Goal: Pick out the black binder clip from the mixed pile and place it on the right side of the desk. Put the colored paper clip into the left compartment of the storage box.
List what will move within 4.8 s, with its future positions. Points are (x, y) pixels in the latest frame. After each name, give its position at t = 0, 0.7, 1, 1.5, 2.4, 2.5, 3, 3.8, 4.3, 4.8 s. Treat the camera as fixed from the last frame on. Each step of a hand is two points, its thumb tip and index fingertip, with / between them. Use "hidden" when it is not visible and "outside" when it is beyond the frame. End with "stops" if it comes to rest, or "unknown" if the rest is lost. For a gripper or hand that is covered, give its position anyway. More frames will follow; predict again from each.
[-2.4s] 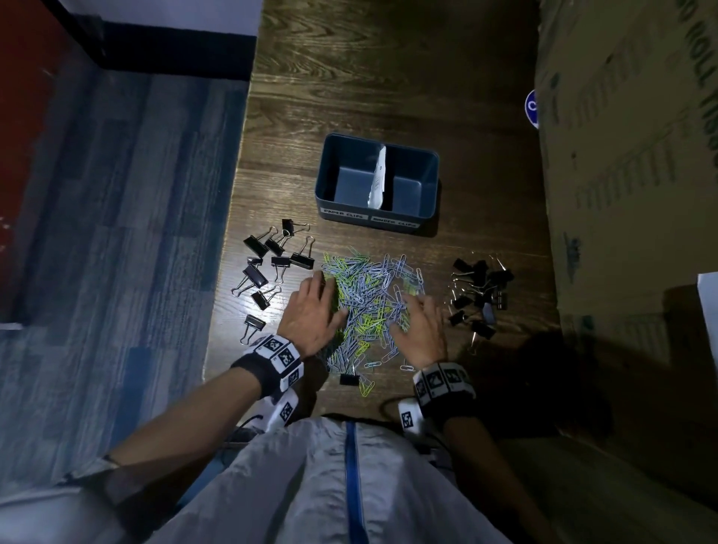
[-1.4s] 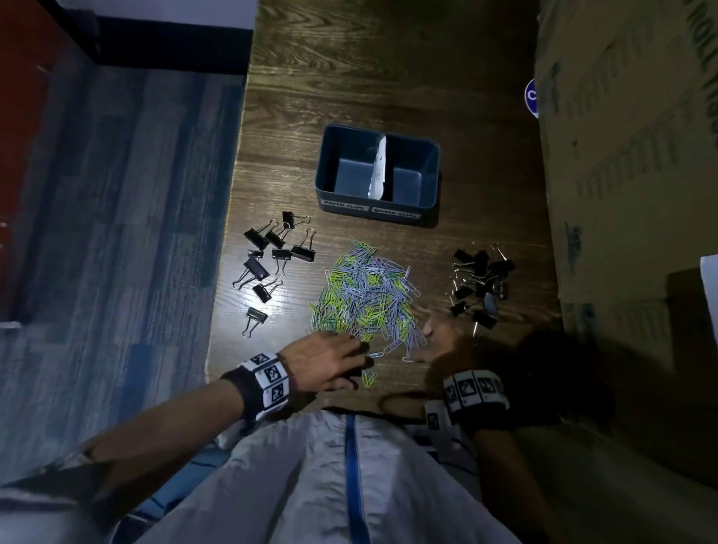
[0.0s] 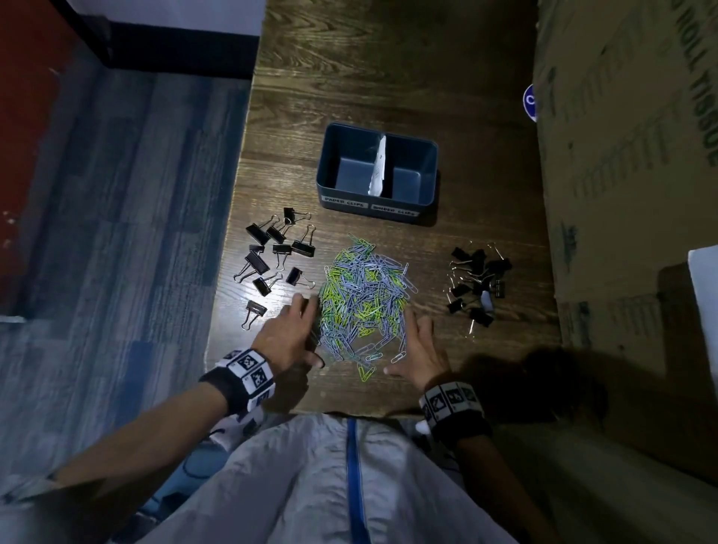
pile of colored paper clips: (362, 303) (373, 298) (383, 293) (377, 305) (365, 317) (365, 319) (370, 315) stops
small bunch of paper clips: hidden hidden hidden hidden hidden hidden hidden (346, 259) (361, 141) hidden
small bunch of paper clips: hidden hidden hidden hidden hidden hidden hidden (399, 292) (382, 228) (364, 162)
left hand: (322, 364)/(315, 296) (380, 299)/(357, 253) (385, 302)/(369, 269) (377, 302)/(376, 272) (359, 301)/(348, 267) (361, 311)/(352, 274) (336, 336)/(364, 288) (335, 263)/(349, 258) (354, 140)/(356, 129) (310, 279)/(317, 275)
right hand: (384, 373)/(407, 305) (361, 372)/(393, 298) (366, 354)/(402, 292) (376, 275)/(396, 246) (355, 267)/(364, 243) (359, 283)/(363, 258) (376, 325)/(381, 274) (397, 297)/(395, 296) (391, 229)/(392, 224) (370, 167)/(363, 152)

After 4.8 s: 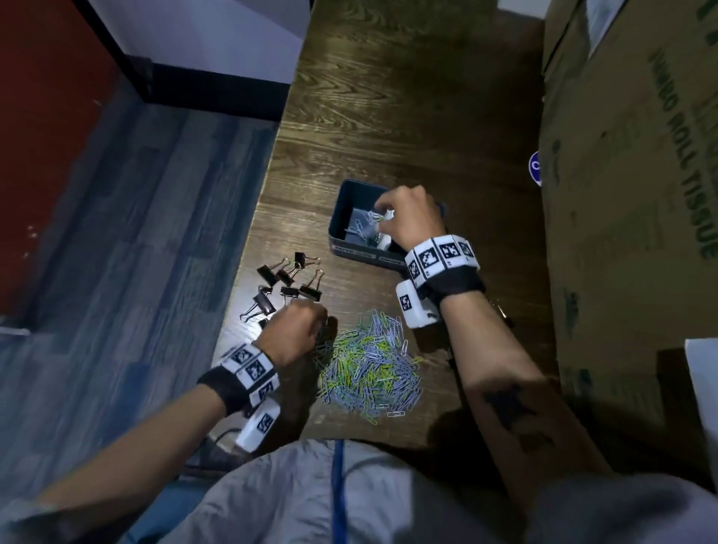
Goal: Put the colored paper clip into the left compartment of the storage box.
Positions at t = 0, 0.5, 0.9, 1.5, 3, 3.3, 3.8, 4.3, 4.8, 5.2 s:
left hand: (315, 325)/(322, 321) (356, 375)/(358, 345) (337, 380)/(351, 343) (336, 340)/(350, 339) (345, 371)/(342, 332) (331, 412)/(335, 349) (331, 371)/(352, 349) (347, 394)/(358, 348) (337, 366)/(358, 337) (344, 339)/(357, 338)
right hand: (380, 225)/(375, 210) (380, 366)/(390, 320) (365, 380)/(371, 338) (394, 358)/(390, 350) (389, 278)/(389, 262) (390, 404)/(411, 353) (383, 379)/(391, 334) (373, 407)/(399, 362) (387, 372)/(379, 352) (395, 345)/(400, 340)

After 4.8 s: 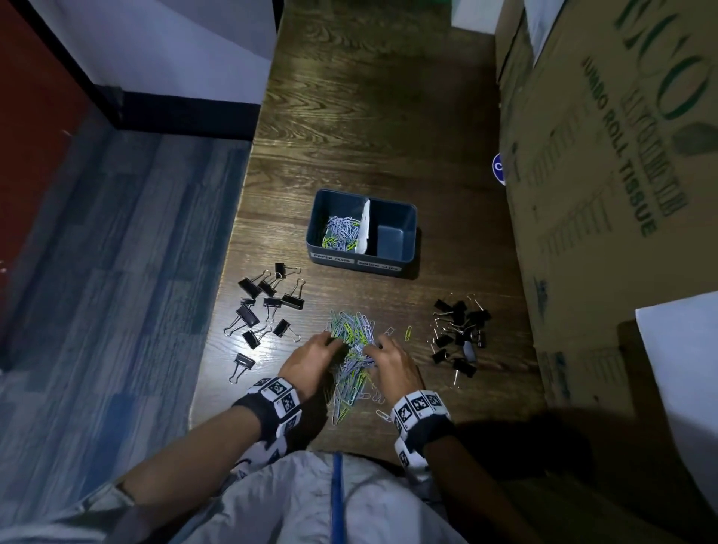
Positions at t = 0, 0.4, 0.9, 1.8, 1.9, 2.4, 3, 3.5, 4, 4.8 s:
small bunch of paper clips: hidden (333, 330) (344, 223) hidden hidden hidden hidden hidden hidden hidden
left hand: (324, 372)/(342, 341) (328, 343)/(341, 341) (331, 222)/(341, 218) (359, 365)/(352, 313) (351, 381)/(354, 324) (335, 356)/(344, 344) (326, 285)/(337, 277) (312, 260)/(327, 247) (321, 381)/(312, 342) (330, 397)/(318, 386)
right hand: (373, 373)/(364, 355) (379, 345)/(383, 340) (369, 320)/(372, 317) (354, 310)/(356, 280) (361, 356)/(364, 304) (373, 361)/(361, 340) (380, 336)/(375, 335) (370, 245)/(365, 246) (362, 294)/(362, 278) (384, 415)/(402, 403)

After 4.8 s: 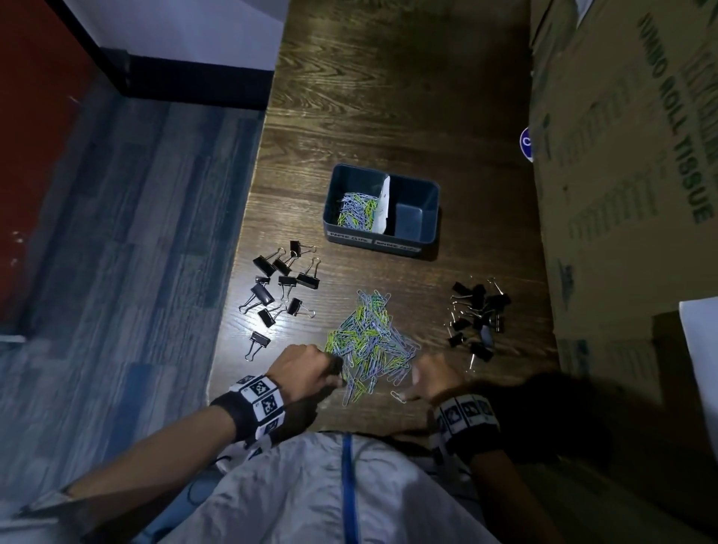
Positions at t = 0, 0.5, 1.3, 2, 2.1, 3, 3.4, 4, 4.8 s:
left hand: (345, 378)/(333, 366) (355, 363)/(349, 345) (342, 336)/(355, 330) (361, 210)/(358, 192) (344, 235)/(351, 219) (343, 373)/(345, 312) (341, 348)/(356, 324) (342, 313)/(351, 311) (337, 236)/(347, 228)
right hand: (398, 396)/(417, 385) (383, 362)/(398, 338) (401, 337)/(390, 326) (397, 259)/(395, 253) (393, 224)/(392, 223) (372, 365)/(361, 303) (384, 344)/(368, 323) (392, 331)/(384, 316) (386, 210)/(385, 202)

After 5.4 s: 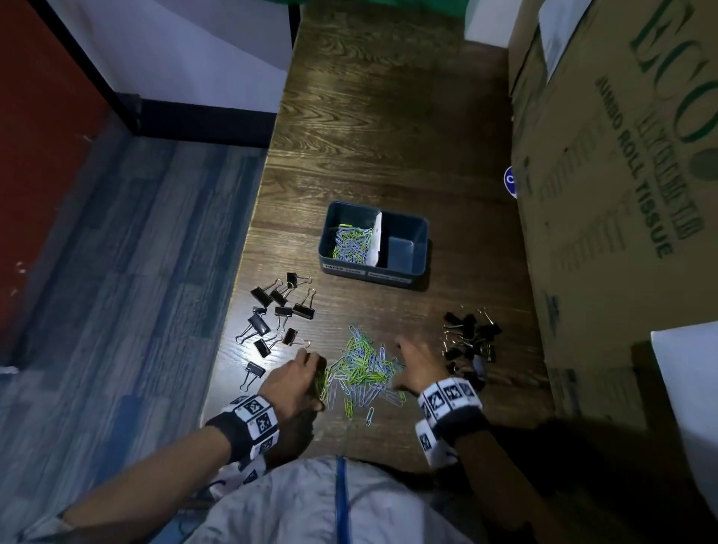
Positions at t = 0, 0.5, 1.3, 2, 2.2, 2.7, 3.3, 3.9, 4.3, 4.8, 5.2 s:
small bunch of paper clips: hidden hidden hidden (389, 332) (384, 285) hidden hidden hidden hidden hidden hidden
left hand: (319, 404)/(317, 361) (343, 377)/(345, 349) (344, 364)/(354, 352) (358, 250)/(354, 229) (332, 287)/(340, 277) (320, 399)/(314, 360) (318, 390)/(321, 388) (330, 399)/(320, 400) (345, 400)/(348, 324) (346, 376)/(358, 348) (342, 355)/(351, 353)
right hand: (391, 385)/(393, 343) (373, 389)/(379, 346) (393, 376)/(378, 361) (392, 332)/(387, 328) (387, 283)/(382, 279) (370, 246)/(364, 227) (367, 406)/(381, 364) (353, 411)/(367, 387) (362, 405)/(375, 329) (377, 377)/(369, 354) (388, 367)/(378, 359)

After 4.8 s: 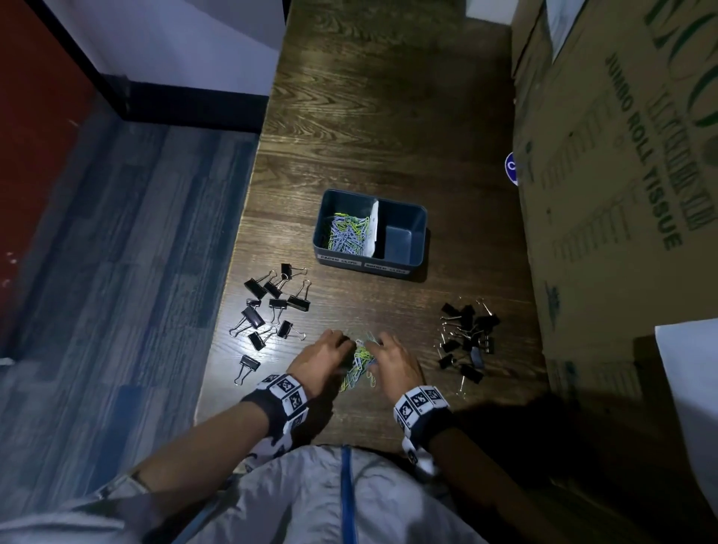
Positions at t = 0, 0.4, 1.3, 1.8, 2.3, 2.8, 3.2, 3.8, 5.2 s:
small bunch of paper clips: hidden (381, 353) (377, 281) hidden hidden hidden hidden hidden hidden
left hand: (342, 369)/(355, 341) (338, 348)/(347, 346) (351, 222)/(350, 212) (309, 353)/(313, 342) (326, 375)/(336, 346) (338, 380)/(347, 331) (328, 351)/(341, 343) (360, 230)/(358, 215) (346, 348)/(339, 314)
right hand: (374, 370)/(366, 346) (385, 359)/(375, 352) (380, 276)/(376, 273) (375, 265)/(367, 258) (383, 383)/(366, 342) (353, 382)/(358, 335) (384, 358)/(371, 345) (377, 325)/(376, 316) (387, 385)/(402, 363)

